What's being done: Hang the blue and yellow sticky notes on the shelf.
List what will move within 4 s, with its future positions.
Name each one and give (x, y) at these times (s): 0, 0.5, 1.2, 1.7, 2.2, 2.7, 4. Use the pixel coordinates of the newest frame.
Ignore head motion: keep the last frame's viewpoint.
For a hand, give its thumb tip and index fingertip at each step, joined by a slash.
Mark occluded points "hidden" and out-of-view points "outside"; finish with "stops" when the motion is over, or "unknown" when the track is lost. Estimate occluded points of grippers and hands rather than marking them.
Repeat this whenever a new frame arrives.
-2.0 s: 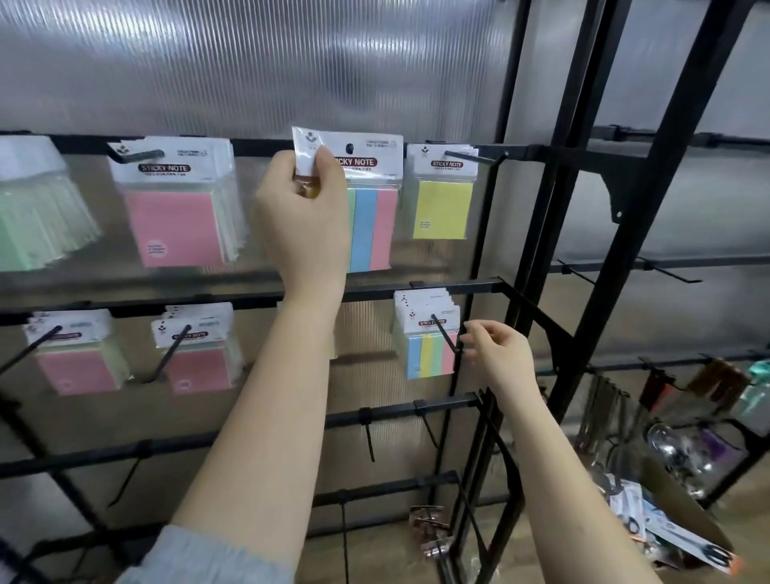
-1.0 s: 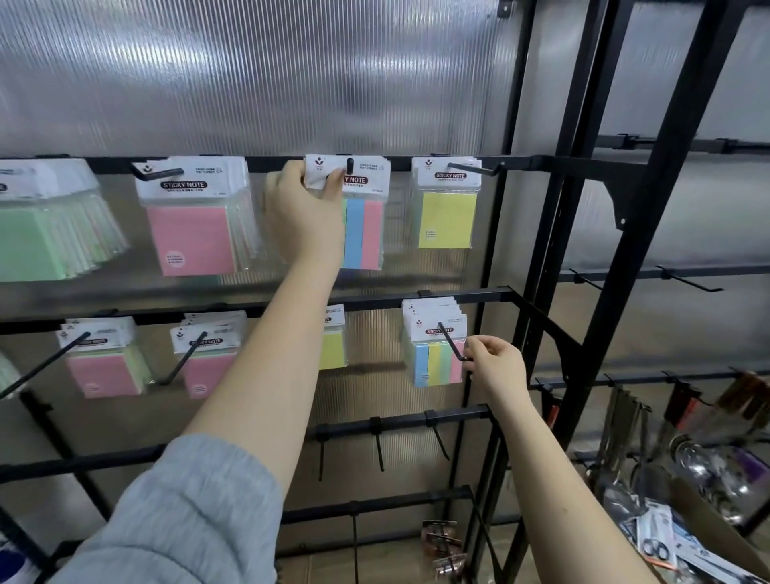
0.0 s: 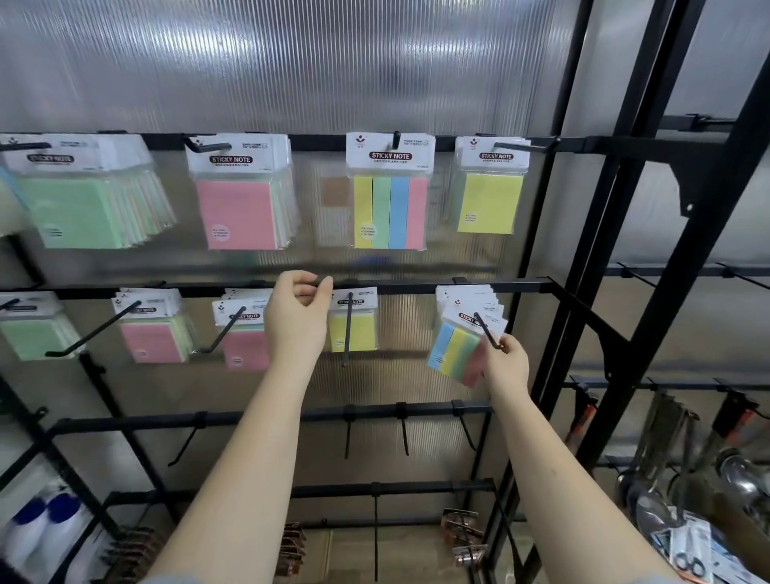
striped sticky note pack (blue, yellow, green, pink): (466, 344) (492, 378) (492, 360) (490, 355) (482, 337) (464, 342) (400, 195)
yellow sticky note pack: (354, 321) (354, 321) (355, 319) (356, 324) (341, 365) (331, 407) (257, 313)
left hand: (326, 277)/(316, 279) (331, 287)/(330, 290) (334, 315)/(326, 316) (351, 309)/(356, 319) (330, 325)/(340, 347) (325, 349)/(328, 382) (253, 258)/(251, 300)
right hand: (486, 336)/(480, 343) (517, 347)/(512, 366) (524, 311)/(510, 340) (518, 303)/(503, 331) (516, 285)/(488, 314) (491, 288)/(475, 315) (417, 134)/(419, 176)

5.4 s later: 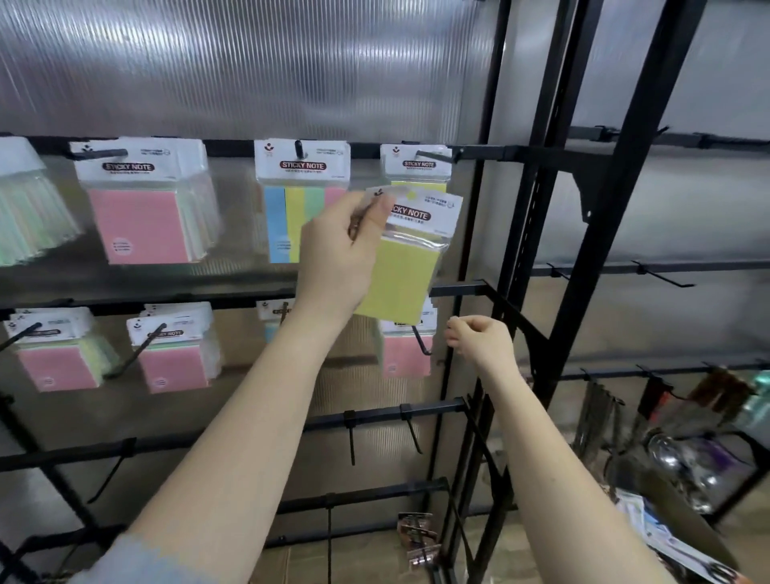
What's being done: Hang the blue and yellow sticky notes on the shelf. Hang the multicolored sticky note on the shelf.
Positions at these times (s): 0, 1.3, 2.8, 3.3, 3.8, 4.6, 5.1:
yellow sticky note pack: (405, 256) (449, 206) (427, 199) (421, 199) stops
pink sticky note pack: (407, 344) (407, 344) (405, 353) (427, 387) (429, 354) (403, 341) (402, 339)
blue sticky note pack: (272, 325) (272, 325) (272, 325) (272, 325) (272, 325) (293, 335) (278, 376)
left hand: (389, 195)/(397, 224) (443, 149)/(432, 189) (413, 178)/(406, 169) (341, 256)/(346, 257) (248, 295)/(248, 290) (281, 324)/(286, 327) (258, 336)/(269, 354)
right hand: (453, 321)/(444, 335) (436, 348)/(426, 348) (423, 335)/(415, 349) (451, 351)/(449, 368) (456, 314)/(450, 337) (426, 305)/(418, 326) (432, 295)/(409, 315)

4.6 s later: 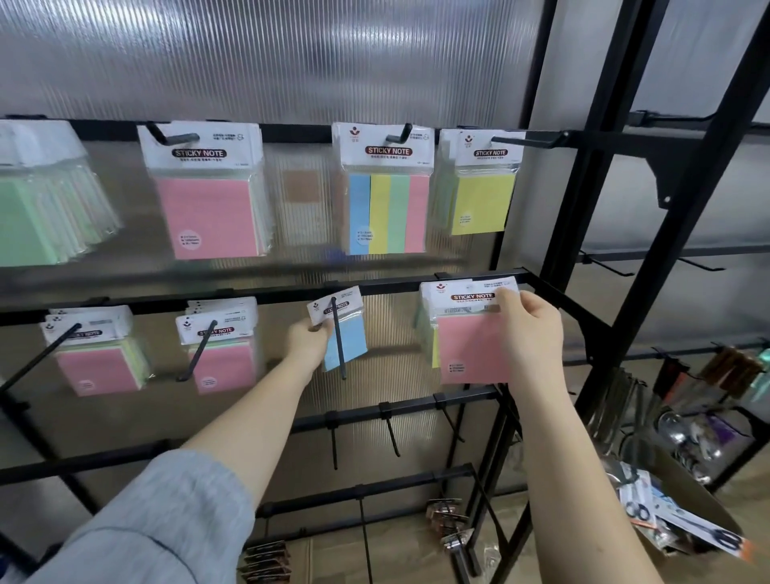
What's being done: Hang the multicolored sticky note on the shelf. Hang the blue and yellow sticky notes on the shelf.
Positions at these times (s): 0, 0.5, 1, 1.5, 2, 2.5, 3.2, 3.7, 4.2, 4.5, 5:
pink sticky note pack: (473, 332) (485, 330) (514, 331) (474, 342) (267, 348) (185, 226) (212, 200) (214, 198) (206, 197) stops
blue sticky note pack: (340, 329) (338, 372) (335, 418) (255, 433) (72, 407) (32, 395) (43, 376) (26, 361) outside outside outside
left hand: (329, 318)/(333, 321) (316, 332)/(326, 350) (321, 361)/(318, 397) (216, 360)/(217, 402) (43, 328)/(69, 358) (2, 321)/outside outside/(38, 331) outside outside outside outside
right hand: (503, 295)/(492, 316) (518, 285)/(499, 305) (555, 276)/(534, 303) (495, 282)/(493, 313) (282, 281)/(281, 336) (175, 144)/(197, 219) (209, 136)/(217, 180) (228, 154)/(261, 161) (167, 280)/(157, 303) (55, 337)/(58, 360) outside

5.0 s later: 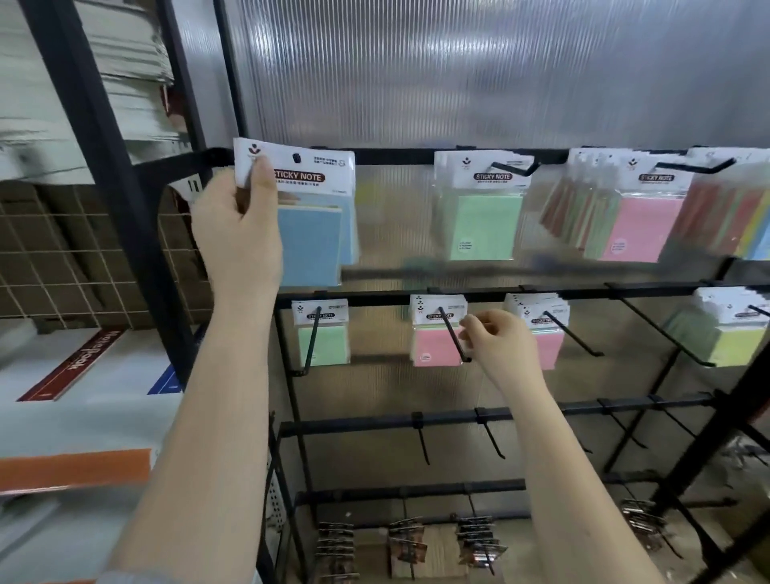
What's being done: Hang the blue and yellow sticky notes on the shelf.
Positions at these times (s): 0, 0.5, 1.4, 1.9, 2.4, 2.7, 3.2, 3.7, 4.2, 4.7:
blue sticky note pack: (300, 217) (314, 219) stops
pink sticky note pack: (438, 334) (438, 334) (437, 334) (443, 350) (486, 385) (492, 378) (486, 374) (479, 377) (466, 396) (531, 389)
green sticky note pack: (322, 335) (322, 335) (322, 335) (322, 335) (322, 335) (327, 334) (333, 335) (320, 359) (301, 403) (353, 369)
left hand: (257, 153)/(274, 185) (283, 163)/(291, 195) (290, 248)/(267, 252) (275, 304)/(279, 301) (300, 323)/(310, 323) (297, 329)/(307, 333) (322, 331)/(324, 337) (291, 328)/(305, 337) (273, 345)/(278, 376) (324, 310)/(329, 342)
right hand: (469, 316)/(458, 326) (466, 308)/(456, 315) (457, 331)/(465, 326) (462, 333)/(453, 340) (485, 334)/(482, 357) (498, 325)/(502, 346) (494, 322)/(489, 344) (500, 325)/(501, 350) (491, 341)/(487, 370) (566, 329)/(556, 368)

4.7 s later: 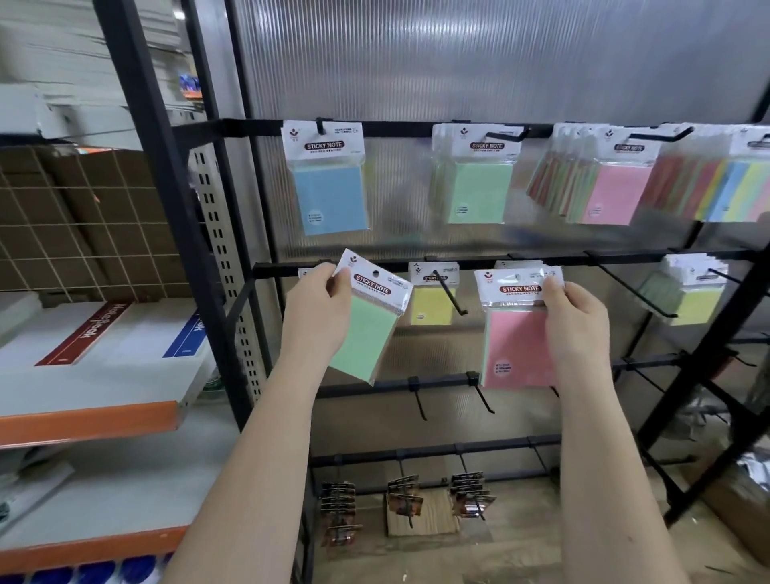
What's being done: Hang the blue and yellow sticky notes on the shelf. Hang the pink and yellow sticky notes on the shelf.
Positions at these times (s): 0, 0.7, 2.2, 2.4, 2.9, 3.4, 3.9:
pink sticky note pack: (521, 330) (624, 314) (682, 207) (696, 179) (679, 182) (633, 181) (620, 180)
green sticky note pack: (365, 319) (515, 190) (486, 179) stops
left hand: (340, 264)/(345, 292) (504, 142)/(493, 171) (477, 172)/(458, 173) (464, 214)/(462, 212) (444, 271)/(436, 270) (443, 274)/(437, 273) (438, 272)/(438, 270)
right hand: (551, 277)/(542, 312) (638, 262)/(632, 294) (709, 160)/(717, 205) (722, 127)/(736, 174) (698, 130)/(718, 172) (661, 132)/(660, 156) (661, 153)/(656, 157)

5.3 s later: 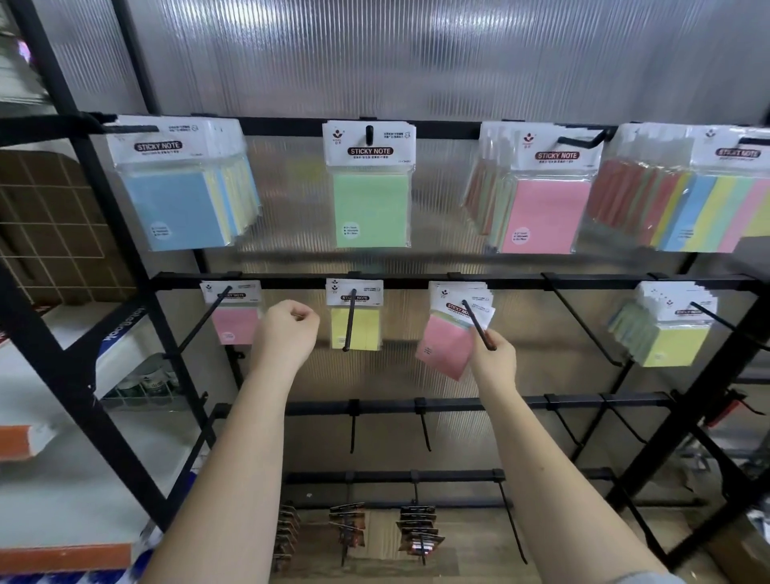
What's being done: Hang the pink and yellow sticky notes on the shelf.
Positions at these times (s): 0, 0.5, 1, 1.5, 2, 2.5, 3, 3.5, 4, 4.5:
pink sticky note pack: (454, 336) (474, 373) (495, 393) (525, 396) (510, 398) (506, 395) (528, 381) (575, 222) (589, 198) (601, 199)
yellow sticky note pack: (355, 318) (355, 318) (354, 317) (363, 320) (360, 341) (333, 393) (333, 383) (351, 370) (360, 359) (355, 350)
left hand: (308, 311)/(314, 311) (315, 321)/(323, 320) (329, 327)/(343, 321) (351, 310)/(362, 322) (341, 315)/(354, 325) (319, 344)/(321, 370) (320, 328)/(325, 346) (337, 315)/(344, 331) (340, 303)/(353, 324) (333, 294)/(348, 310)
right hand: (474, 333)/(465, 342) (503, 353)/(489, 370) (543, 360)/(537, 391) (571, 358)/(547, 373) (559, 357)/(532, 371) (557, 355)/(535, 379) (588, 322)/(562, 371) (626, 163)/(604, 206) (625, 126)/(621, 174) (633, 137)/(678, 184)

